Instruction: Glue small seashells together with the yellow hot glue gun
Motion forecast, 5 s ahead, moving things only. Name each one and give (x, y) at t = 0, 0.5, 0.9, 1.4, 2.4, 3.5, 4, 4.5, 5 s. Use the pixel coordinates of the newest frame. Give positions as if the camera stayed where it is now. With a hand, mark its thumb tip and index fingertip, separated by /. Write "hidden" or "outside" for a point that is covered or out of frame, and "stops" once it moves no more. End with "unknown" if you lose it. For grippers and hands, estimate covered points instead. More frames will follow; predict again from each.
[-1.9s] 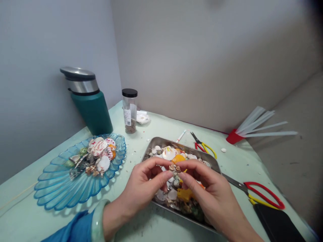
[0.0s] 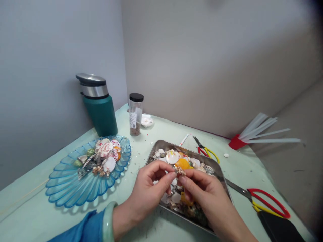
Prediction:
left hand: (176, 174)/(173, 175) (176, 173)/(173, 174) (176, 172)/(175, 172) (178, 173)/(177, 172) (175, 167)/(175, 167) (175, 171)/(173, 173) (176, 173)/(172, 173) (176, 175)/(173, 174) (176, 173)/(174, 174)
right hand: (178, 175)/(177, 183) (182, 178)/(179, 182) (188, 178)/(182, 177) (194, 179)/(182, 172) (187, 172)/(184, 173) (188, 177)/(184, 177) unknown

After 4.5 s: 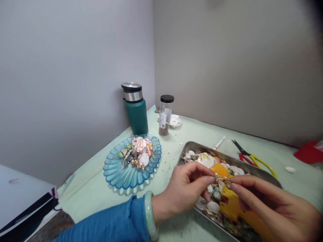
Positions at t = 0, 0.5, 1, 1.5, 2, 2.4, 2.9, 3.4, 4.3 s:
left hand: (218, 180)/(213, 178) (217, 178)/(214, 179) (217, 177)/(214, 179) (222, 182)/(214, 175) (220, 178)/(220, 174) (220, 183)/(214, 169) (219, 179)/(218, 175) (219, 179)/(217, 178) (216, 171)/(219, 172)
right hand: (232, 188)/(232, 183) (235, 183)/(230, 184) (237, 181)/(232, 188) (234, 183)/(228, 186) (235, 183)/(230, 185) (230, 179)/(230, 190) (234, 184)/(225, 174) (232, 184)/(223, 177) (230, 184)/(229, 194)

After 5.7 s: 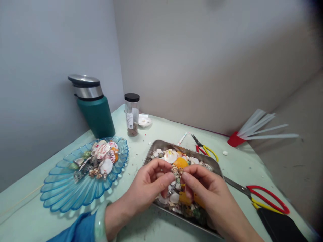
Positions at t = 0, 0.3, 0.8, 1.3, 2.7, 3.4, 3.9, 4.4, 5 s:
small brown and white seashell cluster: (177, 171) (176, 171) (174, 171) (175, 172) (174, 172) (177, 176) (176, 178) (177, 181) (177, 181)
left hand: (176, 173)/(172, 173) (175, 176)/(173, 164) (174, 174)/(173, 169) (175, 176)/(173, 173) (178, 177)/(173, 172) (176, 178)/(175, 173) (175, 180)/(177, 175) (176, 183)/(179, 180) (175, 183)/(178, 176)
right hand: (181, 172)/(181, 180) (180, 172)/(182, 184) (181, 173)/(179, 173) (182, 176)/(175, 171) (185, 179)/(176, 176) (182, 176)/(181, 182) (183, 179)/(180, 185) stops

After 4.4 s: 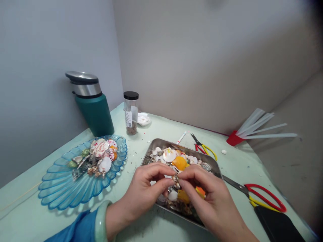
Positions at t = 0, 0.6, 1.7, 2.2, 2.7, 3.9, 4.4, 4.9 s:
small brown and white seashell cluster: (176, 179) (176, 179) (177, 178) (175, 174) (177, 172) (175, 172) (174, 170) (172, 168)
left hand: (175, 181)/(177, 178) (174, 182)/(176, 175) (176, 181)/(174, 175) (175, 178)/(172, 175) (175, 173)/(173, 168) (175, 178)/(176, 174) (177, 174)/(176, 169) (172, 167)/(171, 168)
right hand: (181, 179)/(179, 186) (183, 178)/(179, 183) (179, 181)/(178, 182) (182, 178)/(178, 179) (183, 173)/(183, 181) (182, 176)/(177, 174) (182, 177)/(177, 176) (180, 179)/(176, 170)

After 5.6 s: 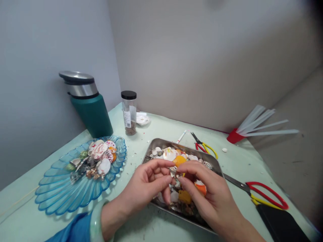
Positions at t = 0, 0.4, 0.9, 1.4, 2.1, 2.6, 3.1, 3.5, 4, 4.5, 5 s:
left hand: (176, 176)/(176, 167) (176, 177)/(174, 171) (175, 179)/(177, 171) (175, 178)/(176, 171) (175, 177)/(174, 173) (175, 180)/(174, 172) (176, 179)/(174, 171) (176, 178)/(172, 174) (177, 178)/(174, 176) (173, 174)/(173, 176) (178, 179)/(175, 166)
right hand: (184, 179)/(178, 175) (185, 182)/(177, 175) (183, 182)/(174, 174) (183, 183)/(174, 176) (181, 182)/(177, 171) (184, 180)/(177, 174) (182, 180)/(175, 173) (183, 178)/(179, 176) (182, 177)/(178, 178) (184, 177)/(179, 179) (185, 172)/(183, 178)

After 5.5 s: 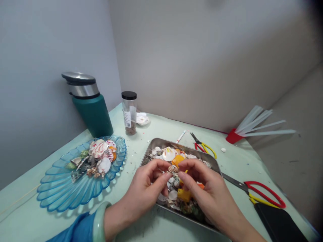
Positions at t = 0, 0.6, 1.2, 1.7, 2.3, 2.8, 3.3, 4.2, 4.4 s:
right hand: (181, 173)/(178, 172) (179, 172)/(175, 174) (177, 174)/(174, 177) (178, 175)/(175, 174) (183, 174)/(179, 171) (184, 172)/(180, 174) (185, 171)/(182, 176) (185, 171)/(180, 174) (183, 173)/(178, 176)

